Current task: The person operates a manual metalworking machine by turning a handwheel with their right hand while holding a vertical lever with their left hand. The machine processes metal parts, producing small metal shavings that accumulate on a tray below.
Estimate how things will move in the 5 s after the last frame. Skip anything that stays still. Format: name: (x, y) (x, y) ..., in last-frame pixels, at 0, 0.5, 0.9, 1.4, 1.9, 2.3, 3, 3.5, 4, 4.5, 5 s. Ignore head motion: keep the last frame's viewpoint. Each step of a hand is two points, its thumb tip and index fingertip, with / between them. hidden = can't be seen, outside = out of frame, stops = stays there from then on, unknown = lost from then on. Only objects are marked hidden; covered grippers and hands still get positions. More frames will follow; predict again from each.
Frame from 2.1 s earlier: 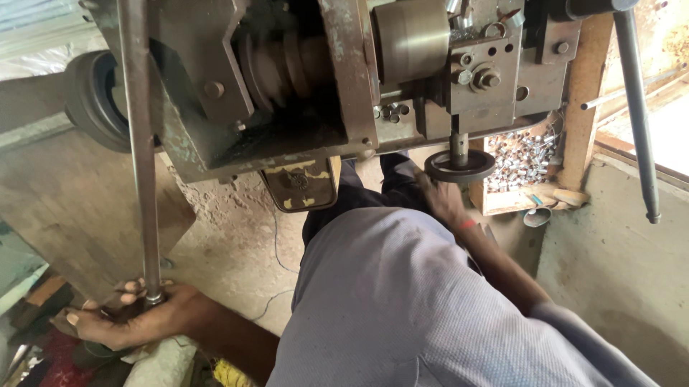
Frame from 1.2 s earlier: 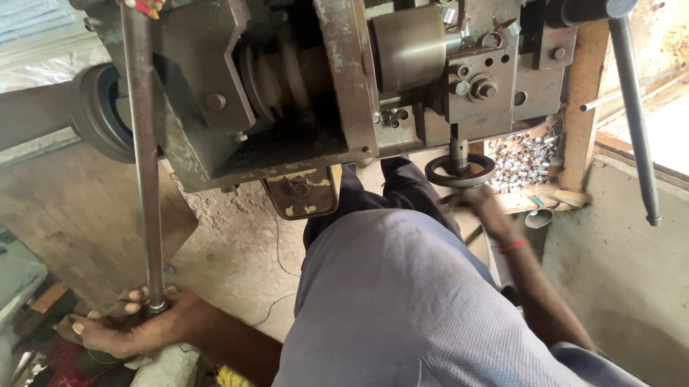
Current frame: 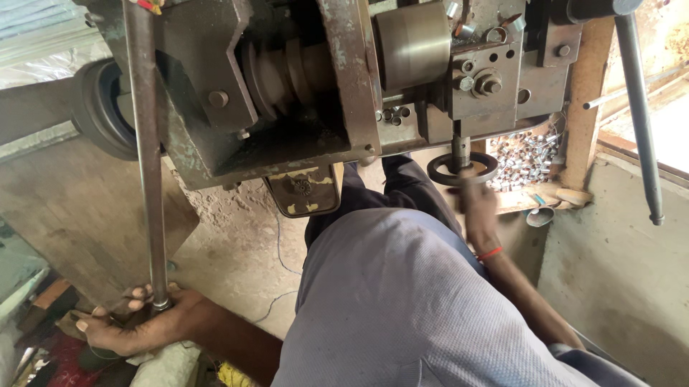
left hand: (127, 298)/(78, 327) (127, 305)/(84, 325) (96, 331)/(80, 328) (119, 307)/(78, 325) (121, 301)/(81, 321) (132, 299)/(78, 330) (138, 300)/(96, 326) (83, 333)/(96, 308) (138, 291)/(78, 326) (122, 307)/(79, 329) (132, 298)/(84, 328)
right hand: (468, 175)/(454, 185) (450, 191)/(440, 188) (438, 179)/(437, 177) (445, 183)/(435, 191) (518, 157)/(478, 164) (490, 170)/(470, 170) (452, 177)/(442, 171) (469, 175)/(458, 169) (516, 163)/(478, 164) (496, 169)/(470, 177) (460, 192)/(452, 196)

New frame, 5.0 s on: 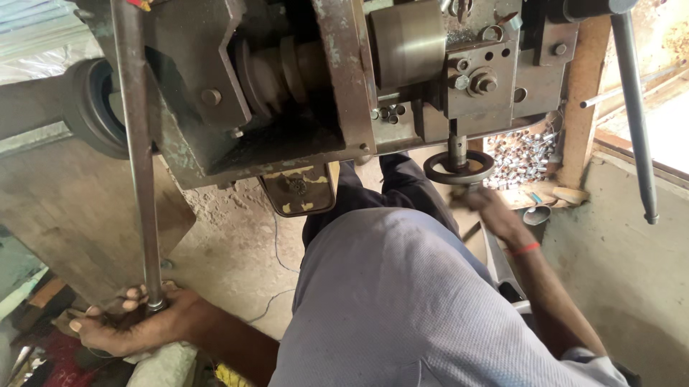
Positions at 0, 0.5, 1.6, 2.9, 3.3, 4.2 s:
left hand: (127, 294)/(78, 325) (122, 305)/(77, 326) (133, 288)/(75, 325) (88, 322)/(74, 321) (68, 332)/(90, 307) (84, 331)/(87, 309)
right hand: (458, 191)/(450, 194) (429, 179)/(429, 180) (514, 158)/(478, 159) (434, 183)/(426, 189) (430, 183)/(429, 190) (457, 171)/(445, 183)

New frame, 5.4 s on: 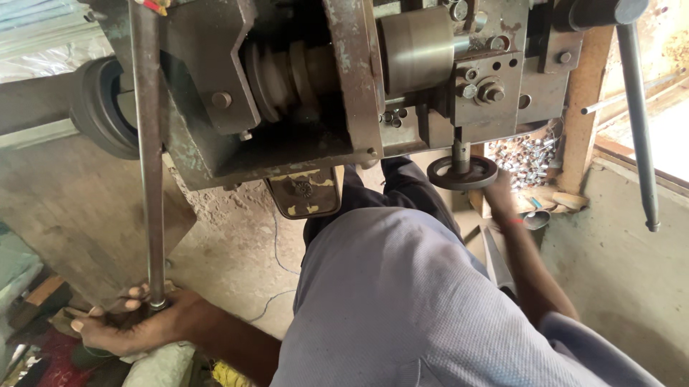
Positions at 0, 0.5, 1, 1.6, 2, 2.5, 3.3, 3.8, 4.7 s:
left hand: (131, 288)/(79, 323) (117, 306)/(83, 317) (121, 304)/(81, 319) (136, 294)/(83, 321) (148, 292)/(100, 325) (129, 299)/(87, 322) (108, 320)/(84, 316) (125, 297)/(77, 322) (110, 321)/(82, 323)
right hand: (470, 174)/(463, 169) (518, 165)/(480, 169) (517, 160)/(481, 171) (459, 192)/(450, 194) (444, 180)/(447, 181) (445, 181)/(437, 179) (521, 161)/(482, 164) (460, 176)/(457, 173) (478, 180)/(468, 172)

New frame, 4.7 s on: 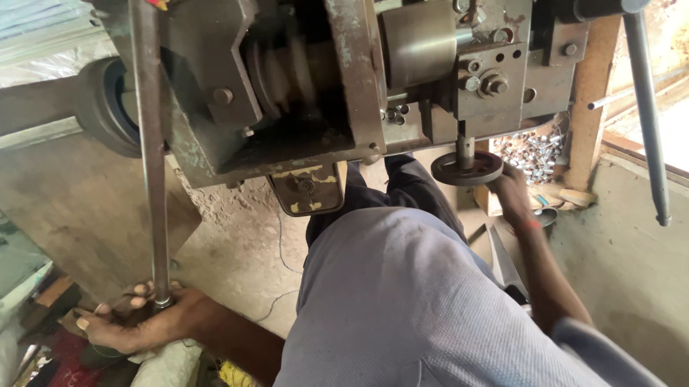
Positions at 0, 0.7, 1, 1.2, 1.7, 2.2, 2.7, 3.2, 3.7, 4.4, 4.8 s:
long steel lever: (153, 153) (150, 151) (148, 152) (150, 150) (144, 149) (148, 150) (143, 149) (145, 149) (142, 150) (144, 150) (137, 149)
left hand: (110, 319)/(81, 321) (136, 292)/(83, 322) (137, 293)/(83, 322) (112, 308)/(77, 314) (123, 290)/(75, 321) (112, 316)/(79, 320) (125, 300)/(78, 319) (102, 314)/(81, 318) (131, 290)/(83, 320) (100, 318)/(91, 314) (72, 330)/(90, 304)
right hand: (479, 175)/(469, 168) (521, 156)/(482, 166) (522, 153)/(484, 165) (490, 168)/(466, 178) (461, 189)/(450, 195) (431, 183)/(434, 189) (460, 180)/(448, 194) (518, 158)/(480, 165) (432, 174)/(432, 181) (448, 174)/(445, 168) (441, 177)/(437, 173)

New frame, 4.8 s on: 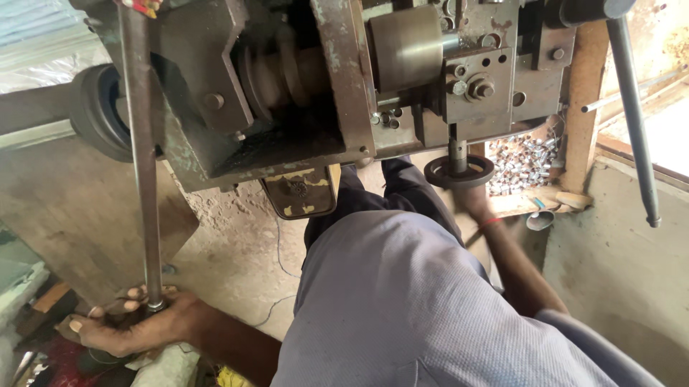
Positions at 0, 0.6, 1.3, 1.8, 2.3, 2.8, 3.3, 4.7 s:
long steel lever: (143, 155) (145, 153) (145, 160) (157, 161) (143, 156) (148, 156) (149, 158) (153, 160)
left hand: (79, 332)/(97, 306) (117, 306)/(80, 317) (133, 300)/(88, 321) (139, 301)/(99, 322) (79, 330)/(99, 305) (127, 300)/(79, 322) (131, 297)/(83, 323) (122, 306)/(79, 323)
right hand: (441, 181)/(438, 177) (514, 159)/(478, 162) (446, 169)/(441, 171) (456, 184)/(448, 166) (466, 175)/(463, 163) (510, 164)/(474, 164) (505, 165)/(474, 170) (443, 176)/(439, 175)

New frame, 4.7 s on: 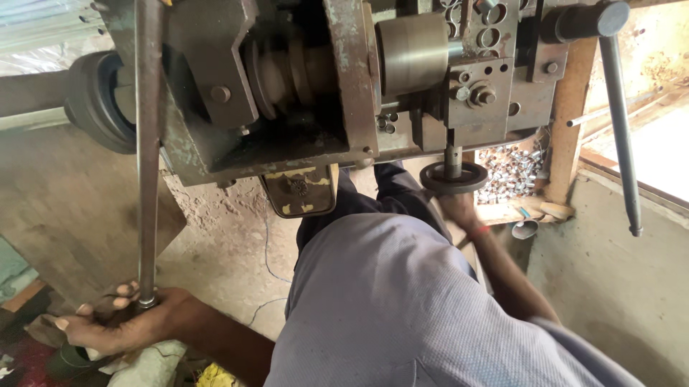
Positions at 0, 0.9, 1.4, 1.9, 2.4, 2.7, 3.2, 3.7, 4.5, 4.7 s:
left hand: (111, 303)/(64, 319) (112, 297)/(69, 322) (118, 294)/(72, 318) (117, 293)/(73, 321) (116, 296)/(76, 321) (110, 295)/(69, 319) (117, 296)/(73, 322) (127, 288)/(73, 323) (104, 302)/(66, 317) (99, 312)/(63, 314)
right hand: (438, 180)/(434, 179) (489, 174)/(462, 181) (459, 199)/(448, 206) (429, 194)/(428, 186) (438, 191)/(430, 201) (508, 169)/(472, 173) (469, 182)/(456, 182) (448, 204)/(437, 201) (438, 175)/(437, 170) (473, 178)/(452, 185)

